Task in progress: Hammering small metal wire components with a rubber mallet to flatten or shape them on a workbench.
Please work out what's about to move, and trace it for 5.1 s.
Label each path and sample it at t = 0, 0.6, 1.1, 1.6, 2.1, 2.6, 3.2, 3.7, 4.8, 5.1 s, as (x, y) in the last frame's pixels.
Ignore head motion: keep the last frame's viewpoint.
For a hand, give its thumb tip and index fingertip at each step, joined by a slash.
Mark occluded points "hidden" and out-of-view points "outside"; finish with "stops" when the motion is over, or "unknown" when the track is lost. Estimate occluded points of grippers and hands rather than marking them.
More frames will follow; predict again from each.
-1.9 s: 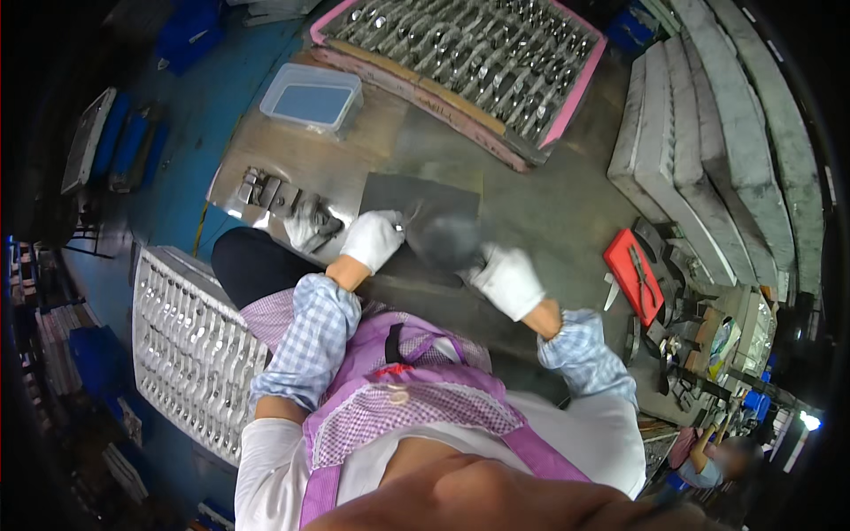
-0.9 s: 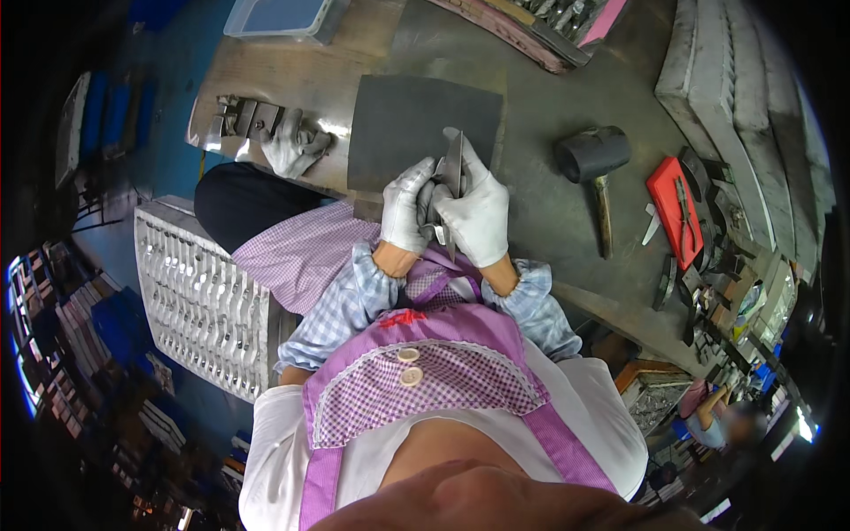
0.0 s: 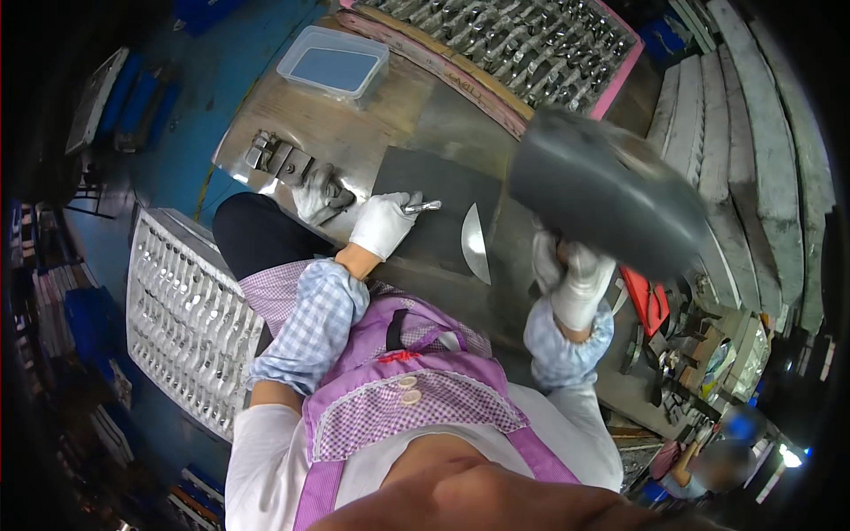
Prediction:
black rubber mallet: (604, 199) (570, 240) stops
half-moon metal gauge plate: (474, 244) (477, 233) (447, 244) (447, 245) hidden hidden hidden hidden hidden hidden
bent metal handle piece: (420, 207) (451, 233) (428, 263) (423, 268) (163, 297) hidden hidden hidden hidden hidden
left hand: (423, 195)/(409, 207) (436, 211)/(460, 232) (419, 230)/(426, 230) (423, 228)/(428, 232) (164, 294)/(163, 299) (153, 303)/(149, 306) (276, 371)/(255, 359) (255, 300)/(242, 296) (233, 360)/(216, 356) (233, 364)/(219, 361)
right hand: (552, 245)/(539, 225) (463, 248)/(491, 219) (438, 248)/(453, 203) (434, 251)/(450, 208) (426, 211)/(419, 192) (432, 206)/(432, 193) (432, 202)/(428, 189) (432, 201)/(423, 188) (425, 194)/(418, 182) (426, 192)/(419, 182)

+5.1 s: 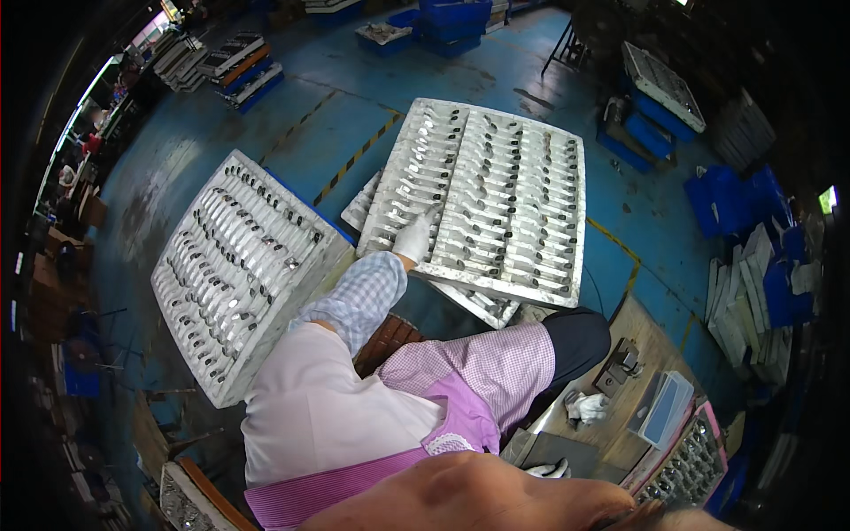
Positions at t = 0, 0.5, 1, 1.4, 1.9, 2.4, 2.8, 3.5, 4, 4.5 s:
bent metal handle piece: hidden hidden hidden hidden hidden hidden (605, 452) (554, 454) (528, 473) (554, 480)
left hand: (425, 231)/(430, 214) (434, 230)/(432, 220) (421, 207)/(423, 208) (607, 273)/(616, 273) (587, 473)/(590, 471) (586, 467)/(593, 459) (590, 469)/(592, 460) (554, 465)/(541, 457) (553, 465)/(546, 469) (550, 486)/(552, 484)
right hand: (560, 467)/(568, 462) (559, 464)/(566, 460) (569, 466)/(577, 464) (570, 461)/(590, 466) (515, 490)/(533, 499) outside outside outside (539, 484)/(562, 494) (519, 496)/(531, 501)

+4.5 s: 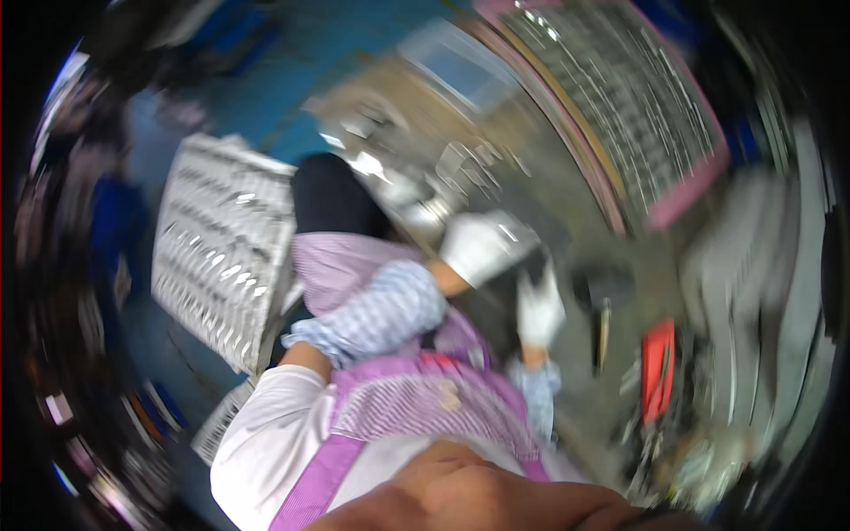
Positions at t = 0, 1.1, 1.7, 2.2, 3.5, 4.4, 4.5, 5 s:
half-moon metal gauge plate: hidden hidden hidden (523, 268) (507, 272) (544, 290) stops
bent metal handle piece: (511, 236) hidden (505, 264) (506, 268) (478, 282) (501, 267) stops
left hand: (517, 245)/(518, 239) (528, 223)/(521, 217) (501, 229)/(500, 263) (500, 238)/(516, 263) (479, 248)/(482, 253) (450, 157)/(439, 151) (449, 155)/(438, 149) (439, 167)/(449, 164)
right hand: (522, 282)/(541, 263) (503, 232)/(510, 217) (515, 280)/(554, 264) (505, 285)/(548, 267) (503, 270)/(539, 239) (618, 323)/(629, 326) (608, 323)/(626, 326) (594, 309)/(603, 317)

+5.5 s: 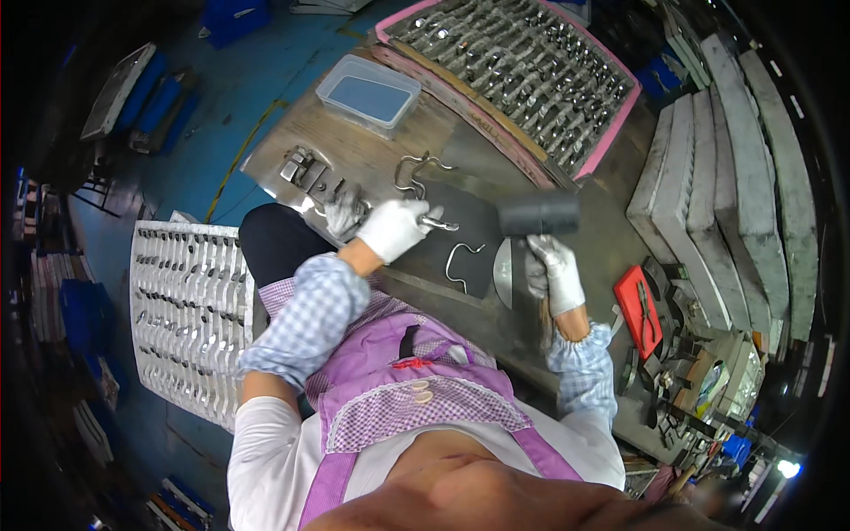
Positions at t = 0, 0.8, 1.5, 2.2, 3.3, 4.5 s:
black rubber mallet: (539, 222) (583, 271) (583, 271) (583, 271) (610, 217) (573, 260)
half-moon metal gauge plate: (502, 272) (501, 259) (481, 263) (508, 267) (508, 267) (462, 268)
bent metal handle piece: (437, 223) (473, 264) (457, 279) (430, 237) stops
bent metal handle piece: (429, 162) (429, 162) (429, 162) (433, 158) (414, 212) (444, 281)
left hand: (430, 215)/(416, 213) (462, 241)/(479, 260) (450, 255)/(458, 255) (419, 162)/(414, 159) (412, 216)/(401, 214) (437, 253)/(443, 251)
right hand: (540, 249)/(538, 257) (491, 283)/(518, 257) (468, 270)/(494, 235) (595, 290)/(612, 286) (525, 224)/(512, 216) (449, 276)/(463, 238)

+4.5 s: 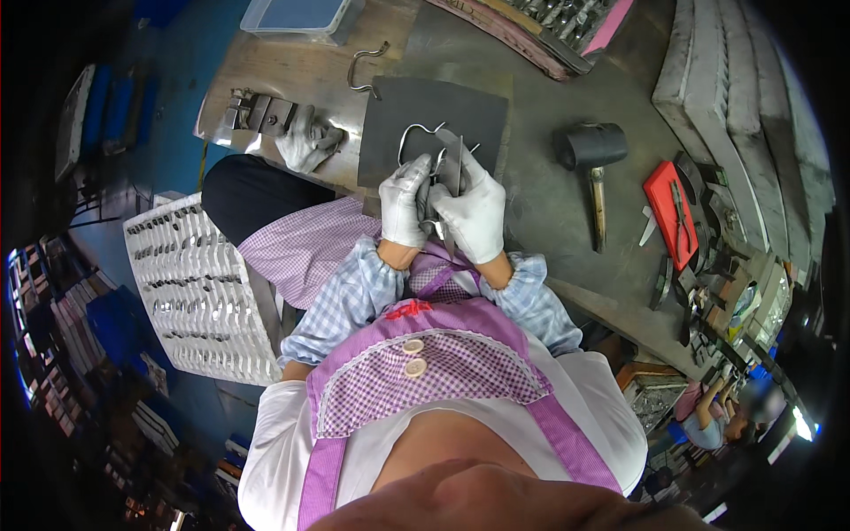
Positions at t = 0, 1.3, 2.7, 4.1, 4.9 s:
black rubber mallet: (592, 157) (640, 29) (590, 148) stops
half-moon metal gauge plate: (452, 175) (500, 177) (467, 171) hidden hidden
bent metal handle piece: (432, 194) (372, 138) (372, 138) hidden hidden
bent metal handle piece: (355, 69) (382, 88) (438, 184) hidden hidden
left hand: (419, 161)/(428, 156) (383, 95)/(375, 93) (419, 148)/(425, 149) (265, 353)/(265, 352) (248, 340)/(242, 340)
right hand: (436, 187)/(448, 138) (507, 68)/(509, 46) (463, 178)/(475, 134) (423, 166)/(419, 170) (257, 314)/(253, 319)

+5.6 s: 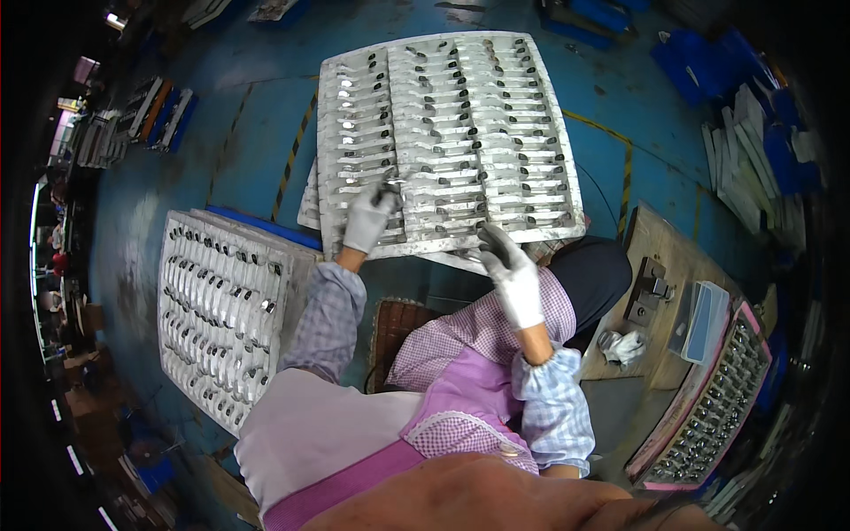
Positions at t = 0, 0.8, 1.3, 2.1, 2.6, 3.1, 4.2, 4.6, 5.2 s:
half-moon metal gauge plate: hidden hidden hidden hidden (586, 441) (583, 444) (593, 440) (605, 453) (599, 449)
bent metal handle piece: hidden hidden hidden hidden hidden (654, 409) (587, 432) (572, 428) (572, 423)
left hand: (392, 195)/(393, 188) (384, 152)/(374, 132) (381, 136)/(374, 126) (619, 237)/(622, 229) (624, 409)/(640, 397) (640, 414)/(643, 403) (607, 420)/(586, 434) (598, 417)/(591, 421) (596, 416)/(591, 413)
right hand: (481, 255)/(486, 227) (632, 381)/(634, 369) (612, 383)/(620, 374) (570, 435)/(591, 444) (575, 438)/(595, 441) (555, 487)/(559, 491) (569, 433)/(594, 447) (592, 442)/(611, 444) (585, 435)/(610, 430)

